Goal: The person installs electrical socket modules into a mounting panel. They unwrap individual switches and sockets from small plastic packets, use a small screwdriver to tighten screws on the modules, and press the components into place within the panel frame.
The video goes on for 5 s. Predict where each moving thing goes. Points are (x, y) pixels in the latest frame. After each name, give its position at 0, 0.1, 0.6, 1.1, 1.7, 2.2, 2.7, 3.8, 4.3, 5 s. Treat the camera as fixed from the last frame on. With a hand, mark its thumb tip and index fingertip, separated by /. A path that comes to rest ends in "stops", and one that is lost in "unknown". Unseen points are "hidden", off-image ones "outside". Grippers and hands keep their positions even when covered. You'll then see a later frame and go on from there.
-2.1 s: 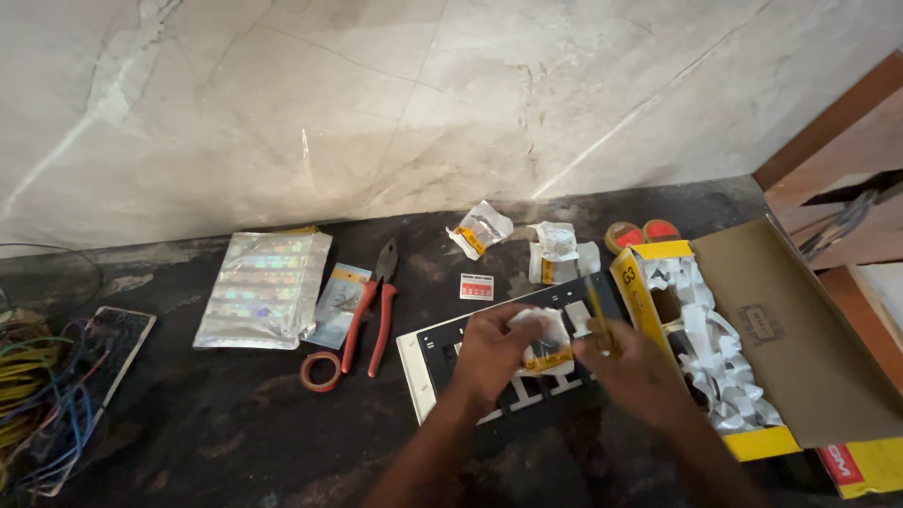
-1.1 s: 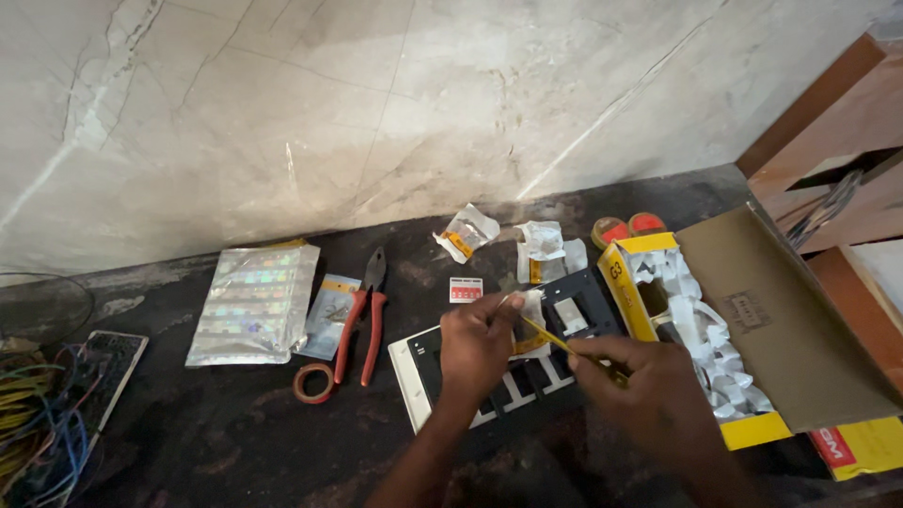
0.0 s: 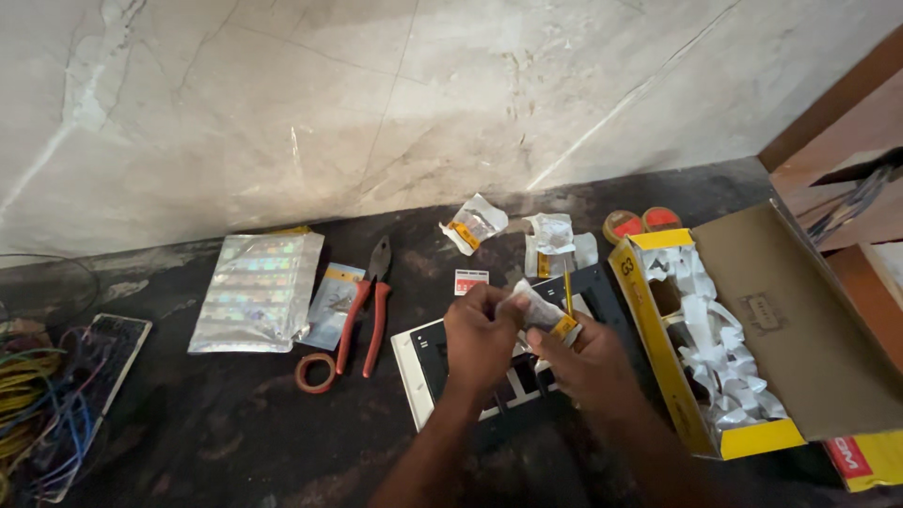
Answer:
yellow screwdriver: (569, 299) (570, 303) (584, 305) (595, 300) (590, 287) (610, 278) (619, 290) (572, 275) (572, 316) (568, 326)
white and yellow plastic packet: (542, 315) (540, 320) (545, 314) (542, 309) (553, 316) (601, 325) (660, 337) (510, 256) stops
white and black switch module: hidden hidden hidden hidden hidden hidden (582, 324) (552, 304) (550, 330) (554, 338)
red and white QR label: hidden hidden hidden hidden (520, 266) (438, 302) stops
left hand: (522, 294)/(515, 307) (519, 299)/(516, 314) (526, 311)/(526, 303) (508, 298)/(508, 300) (528, 288)/(513, 280) (542, 298)/(549, 288) (573, 319)/(570, 315) (539, 308)/(540, 284) (543, 296)/(540, 295) (546, 309)/(547, 302)
right hand: (535, 336)/(533, 338) (541, 347)/(540, 338) (559, 350)/(559, 347) (574, 331)/(572, 346) (563, 312)/(569, 327) (587, 299)/(592, 318) (599, 319)/(601, 324) (566, 306)/(558, 316) (555, 342)/(573, 332) (548, 354)/(569, 344)

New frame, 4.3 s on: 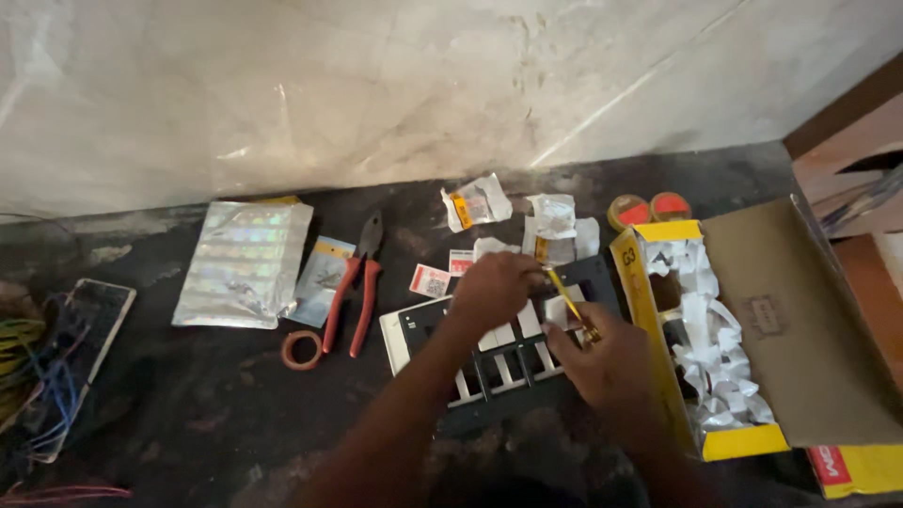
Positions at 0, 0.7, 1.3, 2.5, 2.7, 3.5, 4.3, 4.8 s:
yellow screwdriver: (567, 301) (562, 310) (572, 305) (619, 228) (594, 228) (718, 288) (650, 262) (606, 244)
white and yellow plastic packet: (494, 250) (494, 250) (494, 250) (468, 157) (436, 193) stops
white and yellow plastic packet: hidden hidden hidden hidden hidden hidden (704, 307) (554, 304)
left hand: (540, 276)/(536, 274) (541, 291)/(543, 282) (552, 314)/(541, 281) (455, 203)/(413, 131) (467, 229)/(422, 174) (478, 259)/(465, 252) (530, 288)/(529, 268) (566, 288)/(559, 297)
right hand: (547, 327)/(567, 316) (539, 337)/(562, 328) (537, 336)/(564, 337) (592, 249)/(613, 239) (574, 250)/(610, 231) (683, 316)/(716, 319) (727, 298)/(740, 306) (584, 280)/(585, 267)

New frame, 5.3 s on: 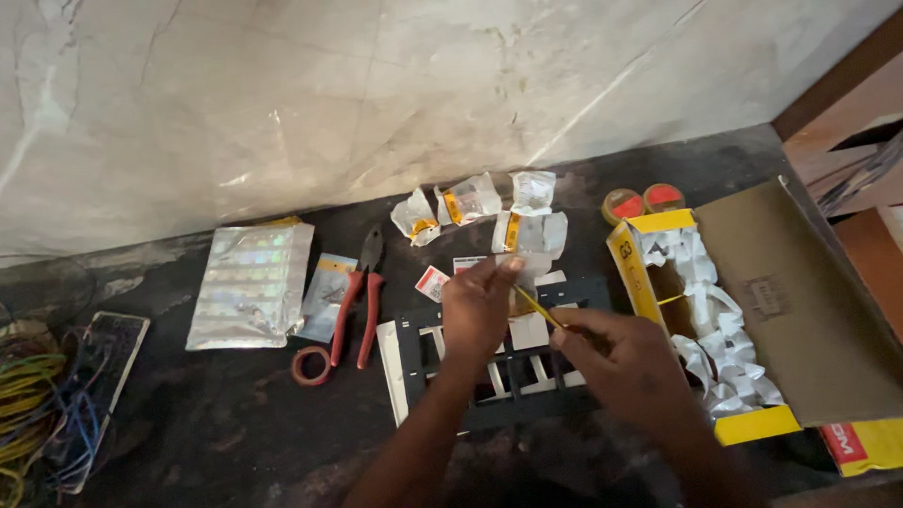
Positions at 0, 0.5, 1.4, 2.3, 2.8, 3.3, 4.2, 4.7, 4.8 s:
yellow screwdriver: (542, 312) (560, 302) (600, 287) (584, 272) (608, 273) (585, 261) (621, 247) (572, 293) (593, 283)
white and yellow plastic packet: (522, 282) (509, 275) (534, 277) (551, 294) (568, 303) (558, 289) (562, 264) (448, 259) (448, 259)
white and black switch module: hidden hidden hidden hidden hidden hidden (471, 299) (540, 308) (560, 310)
red and white QR label: hidden hidden hidden hidden (473, 260) (447, 273) (447, 273) hidden hidden
left hand: (518, 264)/(517, 281) (510, 250)/(505, 250) (505, 263)/(512, 266) (529, 288)/(522, 278) (454, 258)/(453, 259) (540, 285)/(543, 284) (473, 295)/(475, 271) (525, 310)/(538, 301) (542, 311)/(542, 301)
right hand: (561, 339)/(556, 319) (593, 326)/(588, 310) (585, 315)/(584, 310) (555, 322)/(551, 313) (575, 314)/(582, 326) (565, 312)/(564, 312) (579, 262)/(581, 274) (550, 320)/(551, 309) (570, 325)/(568, 322)

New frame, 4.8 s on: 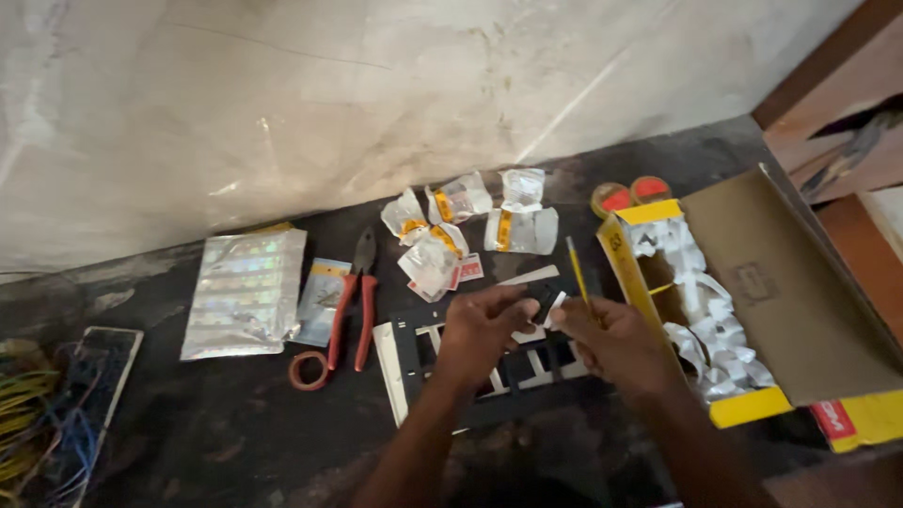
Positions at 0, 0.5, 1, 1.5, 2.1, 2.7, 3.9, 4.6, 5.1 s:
yellow screwdriver: (578, 277) (592, 290) (564, 297) (563, 296) (585, 286) (585, 274) (500, 183) (538, 198) (527, 202)
white and yellow plastic packet: (433, 261) (433, 261) (433, 261) (433, 261) (433, 261) (433, 261) (433, 261) (480, 231) (480, 241)
empty white and yellow wrapper: (459, 198) (459, 198) (459, 198) (459, 198) (459, 198) (459, 198) (458, 198) (482, 233) (482, 242)
white and black switch module: (547, 305) (571, 309) (555, 316) stops
left hand: (529, 306)/(529, 296) (550, 283)/(534, 273) (538, 285)/(531, 284) (540, 285)/(533, 282) (562, 314)/(533, 275) (536, 268)/(529, 255) (437, 214)/(436, 205) (462, 235)/(465, 236) (458, 244)/(461, 246)
right hand: (558, 319)/(556, 316) (568, 319)/(586, 328) (544, 321)/(571, 316) (542, 319)/(568, 320) (553, 332)/(595, 312) (563, 301)/(607, 290) (483, 216)/(486, 219) (512, 224)/(509, 226) (494, 232)/(498, 232)

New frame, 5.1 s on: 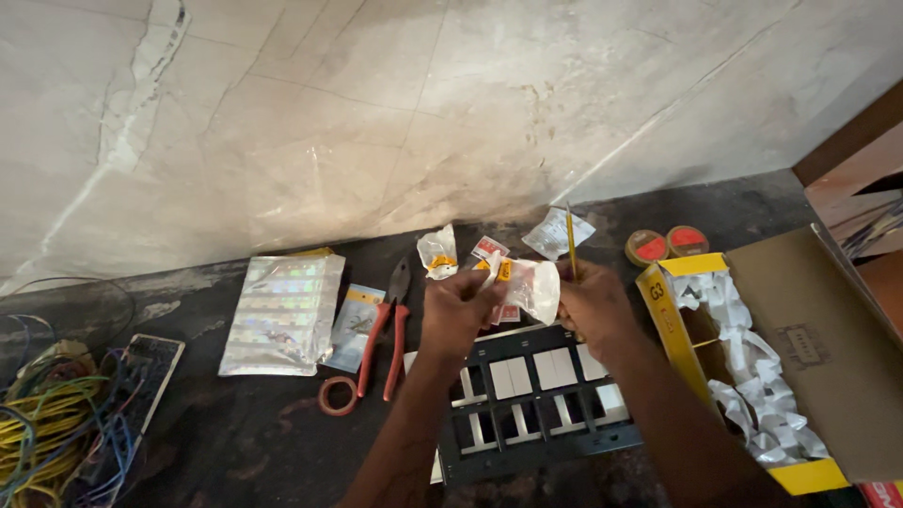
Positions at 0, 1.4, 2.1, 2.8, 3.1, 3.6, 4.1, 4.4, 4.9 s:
yellow screwdriver: (571, 250) (588, 209) (537, 221) (613, 288) (614, 298) (770, 443) outside (722, 432) (712, 391)
white and yellow plastic packet: (439, 251) (439, 251) (439, 251) (449, 241) (539, 309) (694, 452) outside hidden hidden
white and yellow plastic packet: (525, 286) (500, 287) (482, 258) (568, 267) (559, 295) (698, 454) outside hidden hidden
empty white and yellow wrapper: (525, 286) (500, 288) (482, 259) (568, 268) (559, 295) (697, 454) outside hidden hidden
empty white and yellow wrapper: hidden (554, 254) (521, 278) (568, 268) (559, 295) (697, 454) outside hidden hidden
crumpled white wrapper: (556, 233) (562, 220) (520, 264) (568, 267) (559, 295) (698, 454) outside hidden hidden
left hand: (501, 287)/(504, 289) (479, 292)/(465, 275) (467, 258)/(466, 240) (448, 257)/(442, 243) (537, 321)/(542, 331) (673, 399)/(683, 410) (750, 474)/(741, 466) (643, 388)/(642, 383) (552, 325)/(543, 319)
right hand: (537, 277)/(540, 276) (556, 246)/(582, 236) (533, 274)/(534, 235) (580, 271)/(569, 270) (575, 312)/(565, 304) (701, 457)/(692, 453) outside (702, 444)/(711, 424) (727, 425)/(713, 383)

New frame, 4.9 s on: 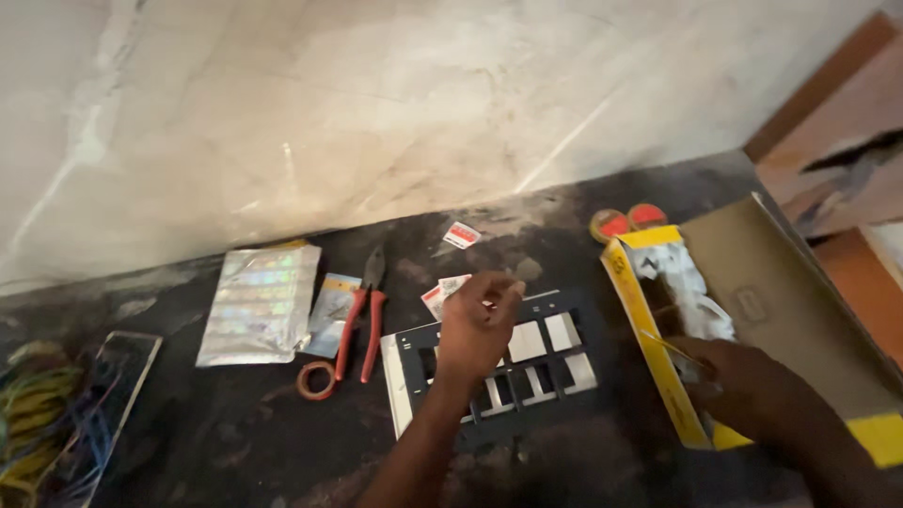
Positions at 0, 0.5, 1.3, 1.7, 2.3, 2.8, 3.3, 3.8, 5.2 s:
yellow screwdriver: (674, 351) (721, 284) (567, 324) (538, 327) (556, 315) (566, 304) (568, 306) (580, 294) (628, 336)
white and yellow plastic packet: hidden (687, 337) (532, 332) (515, 308) (508, 310) (523, 303) (525, 317) (537, 315) (607, 386)
left hand: (518, 289)/(511, 285) (567, 320)/(544, 292) (518, 310)/(531, 322) (496, 295)/(499, 312) (495, 305)/(501, 300) (504, 303)/(507, 314) (498, 307)/(476, 302) (492, 297)/(489, 292) (484, 281)/(485, 277)
right hand: (688, 380)/(677, 345) (706, 318)/(699, 310) (558, 314)/(551, 327) (559, 343)/(552, 332) (573, 328)/(568, 312) (532, 329)/(538, 339) (546, 337)/(542, 344) (558, 329)/(554, 328) (623, 359)/(651, 370)

